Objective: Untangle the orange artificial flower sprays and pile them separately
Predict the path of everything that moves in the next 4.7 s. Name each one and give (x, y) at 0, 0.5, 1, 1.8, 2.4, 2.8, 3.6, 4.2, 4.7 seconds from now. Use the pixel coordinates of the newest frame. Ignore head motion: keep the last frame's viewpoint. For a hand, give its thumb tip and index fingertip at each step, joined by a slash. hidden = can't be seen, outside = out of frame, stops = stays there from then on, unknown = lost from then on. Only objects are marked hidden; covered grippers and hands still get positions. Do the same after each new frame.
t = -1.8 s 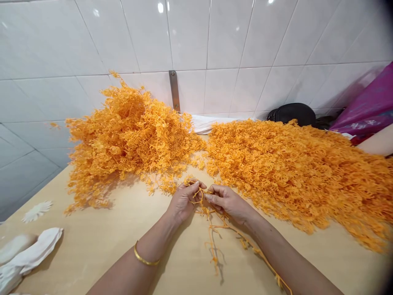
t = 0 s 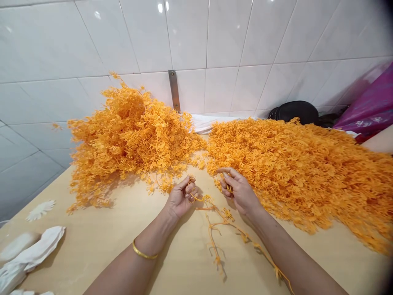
orange artificial flower spray: (223, 222) (223, 216) (230, 214) (232, 202) (225, 204) (223, 204) (216, 218) (214, 226) (218, 228)
left hand: (190, 176)/(193, 180) (198, 181)/(200, 188) (192, 177)/(194, 181) (204, 185)/(201, 195) (217, 197)/(212, 212) (210, 192)/(215, 201) (204, 182)/(203, 189) (211, 185)/(208, 187) (203, 180)/(211, 189)
right hand: (223, 173)/(221, 176) (210, 190)/(219, 197) (229, 182)/(221, 170) (257, 164)/(250, 170) (219, 186)/(216, 183) (222, 180)/(222, 183) (208, 192)/(209, 183) (214, 181)/(218, 192) (223, 177)/(223, 178)

